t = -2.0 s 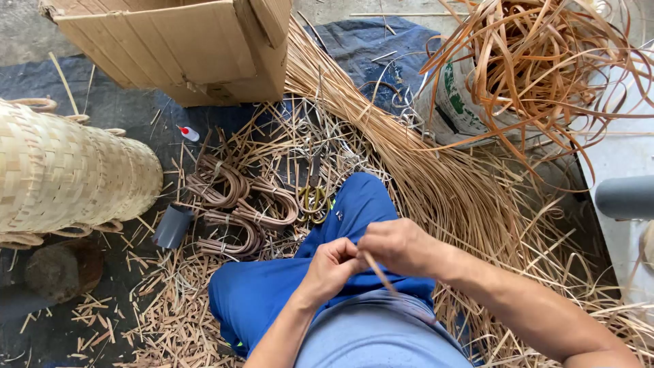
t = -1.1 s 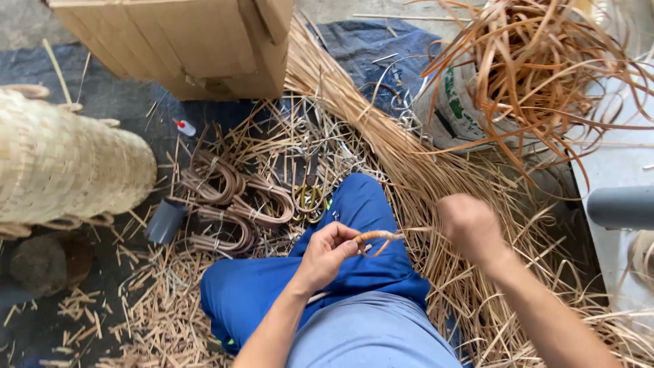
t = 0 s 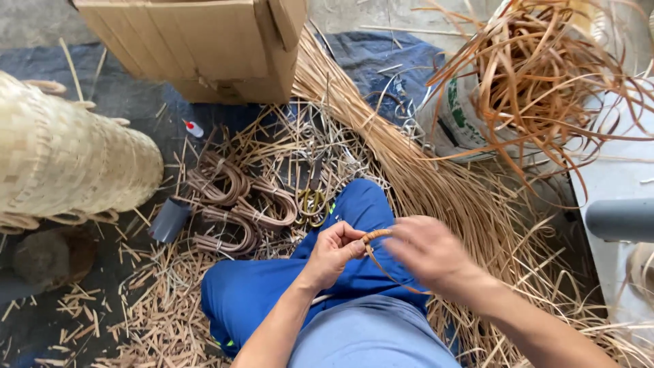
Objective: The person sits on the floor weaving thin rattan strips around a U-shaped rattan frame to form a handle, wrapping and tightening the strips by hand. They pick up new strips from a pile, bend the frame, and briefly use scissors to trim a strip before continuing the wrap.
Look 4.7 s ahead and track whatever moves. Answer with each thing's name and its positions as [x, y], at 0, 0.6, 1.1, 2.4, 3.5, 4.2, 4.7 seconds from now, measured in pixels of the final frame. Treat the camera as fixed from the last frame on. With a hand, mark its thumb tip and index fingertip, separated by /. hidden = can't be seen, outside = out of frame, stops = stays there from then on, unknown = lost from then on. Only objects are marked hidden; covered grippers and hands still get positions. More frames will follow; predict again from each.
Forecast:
U-shaped rattan handle frame: [375, 235] [383, 247] [387, 250] [371, 246] [383, 234] [375, 231] [391, 260]
thin orange rattan strip: [389, 277] [383, 242] [430, 228] [389, 288] [363, 217] [383, 270] [391, 279]
left hand: [363, 242]/[362, 238] [371, 252]/[368, 245] [372, 253]/[374, 246] [374, 246]/[375, 241] [363, 238]/[367, 233] [363, 245]/[363, 239] [382, 293]/[393, 279]
right hand: [403, 256]/[388, 241] [371, 229]/[375, 239] [412, 226]/[407, 240] [382, 267]/[375, 256] [402, 250]/[405, 240] [392, 249]/[392, 237] [393, 287]/[391, 285]

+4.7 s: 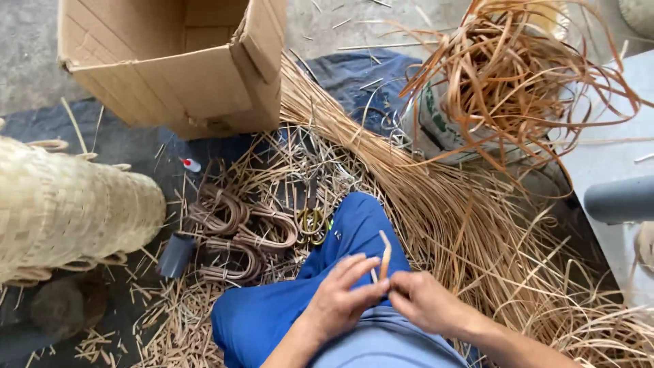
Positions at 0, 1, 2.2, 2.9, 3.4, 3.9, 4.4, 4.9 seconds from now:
U-shaped rattan handle frame: [384, 264] [352, 292] [318, 296] [318, 302] [295, 286] [296, 306] [297, 286] [301, 298]
thin orange rattan strip: [386, 283] [351, 301] [404, 225] [315, 269] [316, 314] [411, 225] [310, 298] [308, 312]
left hand: [378, 297]/[386, 282] [350, 308]/[349, 294] [315, 294]/[316, 285] [305, 308]/[310, 299] [283, 301]/[285, 288] [289, 313]/[287, 308] [286, 299]/[288, 289] [287, 307]/[288, 295]
right hand: [391, 290]/[389, 289] [363, 302]/[354, 301] [339, 306]/[339, 298] [320, 249]/[326, 254] [344, 353]/[331, 336] [303, 301]/[304, 294] [325, 310]/[335, 314] [341, 351]/[330, 341]

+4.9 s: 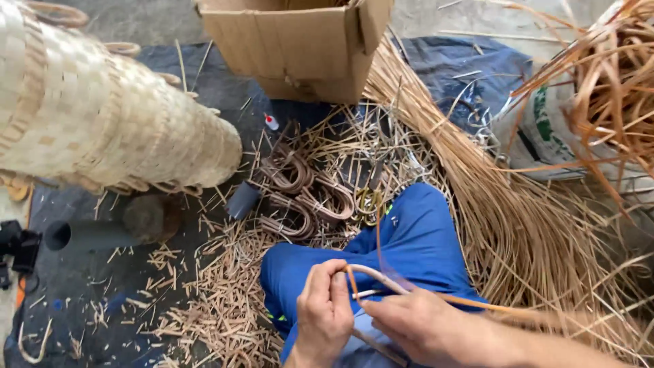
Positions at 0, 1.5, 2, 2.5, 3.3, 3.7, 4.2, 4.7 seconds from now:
U-shaped rattan handle frame: [353, 269] [347, 258] [367, 268] [367, 283] [348, 265] [348, 269] [358, 286] [361, 292]
thin orange rattan strip: [355, 284] [359, 282] [367, 283] [366, 257] [355, 272] [357, 285] [430, 250] [361, 314]
left hand: [338, 274]/[340, 263] [335, 264]/[340, 254] [353, 270]/[353, 262] [360, 287]/[361, 282] [338, 282]/[339, 270] [334, 279]/[340, 269] [341, 290]/[347, 284] [346, 291]/[350, 292]
right hand: [381, 330]/[372, 318] [381, 301]/[379, 311] [395, 325]/[396, 321] [371, 247]/[372, 250] [363, 278]/[359, 278] [372, 302]/[375, 312] [369, 293]/[365, 294] outside/[373, 343]

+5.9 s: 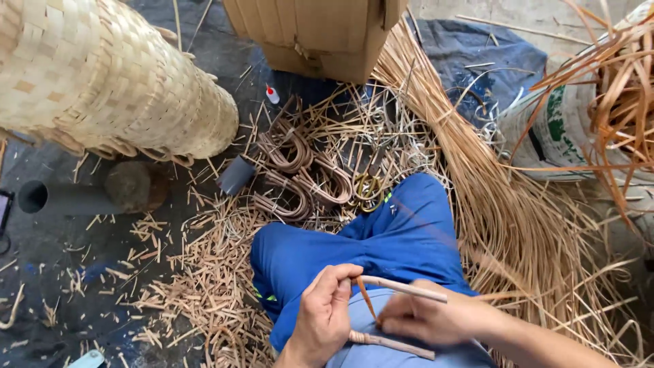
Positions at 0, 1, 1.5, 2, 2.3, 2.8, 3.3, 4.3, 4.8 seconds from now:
U-shaped rattan handle frame: [362, 279] [364, 289] [349, 234] [269, 239] [283, 253] [286, 284] [296, 304] [301, 301] [284, 274]
thin orange rattan strip: [367, 301] [366, 267] [354, 252] [337, 212] [289, 221] [264, 249] [264, 252] [268, 246] [264, 217]
yellow-handled scissors: [370, 180] [370, 180] [370, 180] [370, 180] [370, 180] [370, 180] [377, 164] [378, 166] [377, 160]
left hand: [347, 279]/[357, 271] [354, 292]/[357, 282] [336, 243]/[340, 231] [262, 246]/[259, 238] [280, 261]/[278, 255] [278, 288]/[281, 284] [287, 301]/[288, 299] [285, 294]/[286, 292] [272, 275]/[276, 271]
right hand: [387, 332]/[384, 331] [370, 257]/[371, 255] [386, 292]/[373, 271] [426, 183]/[421, 176] [357, 147]/[341, 135] [358, 181]/[363, 190] [365, 178]/[379, 180] [368, 183]/[381, 186] [369, 164]/[378, 166]

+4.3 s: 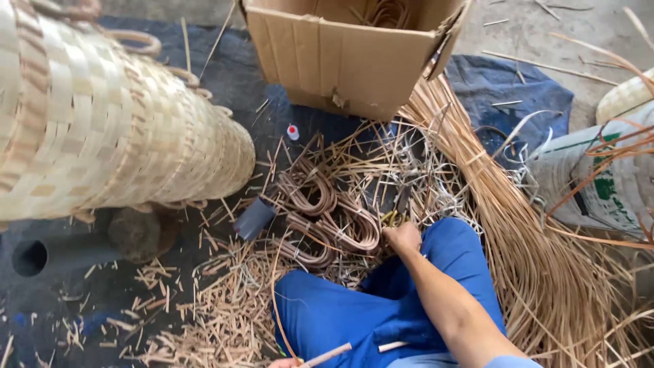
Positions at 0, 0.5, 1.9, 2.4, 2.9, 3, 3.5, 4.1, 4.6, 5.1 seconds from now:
U-shaped rattan handle frame: [313, 362] [299, 344] [334, 347] [379, 366] [381, 366] [380, 360] outside outside outside outside
thin orange rattan strip: [275, 296] [276, 276] [319, 273] [374, 281] [376, 352] [376, 347] outside outside outside outside
yellow-handled scissors: [398, 213] [398, 210] [490, 318] [431, 362] [430, 349] [459, 346] [529, 316] [545, 351] stops
left hand: [295, 354]/[296, 349] [286, 347]/[290, 340] [327, 348]/[330, 338] [371, 365]/[373, 356] [372, 367]/[374, 356] [373, 364]/[374, 353] outside outside outside outside
right hand: [386, 231]/[399, 233] [390, 214]/[398, 214] [479, 322]/[477, 300] outside/[427, 348] outside/[430, 352] [441, 367]/[444, 341] [511, 346]/[514, 327] outside outside outside

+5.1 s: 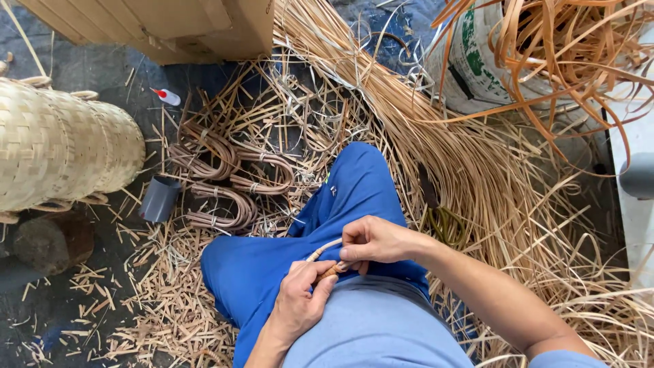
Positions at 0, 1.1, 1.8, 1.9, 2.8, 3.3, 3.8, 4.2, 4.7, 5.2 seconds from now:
U-shaped rattan handle frame: [325, 268] [328, 264] [331, 266] [331, 267] [331, 258] [325, 254] [327, 256] [332, 247] stops
thin orange rattan strip: [340, 267] [341, 266] [340, 267] [339, 268] [340, 268] [342, 267] [338, 264] [327, 254] [327, 258] [332, 261]
left hand: [335, 280]/[334, 268] [338, 277]/[339, 263] [336, 276]/[337, 262] [337, 275]/[338, 263] [339, 273]/[337, 260] [338, 272]/[341, 255] [337, 268]/[337, 255] [327, 258]/[325, 246] [328, 259]/[325, 245] [336, 262]/[331, 254]
right hand: [342, 255]/[350, 259] [345, 257]/[347, 264] [345, 258]/[348, 260] [345, 263]/[344, 262] [349, 267]/[337, 253] [349, 264]/[356, 261] [344, 253]/[356, 262] [342, 267]/[336, 256] [348, 268]/[335, 259] [344, 261]/[342, 254]

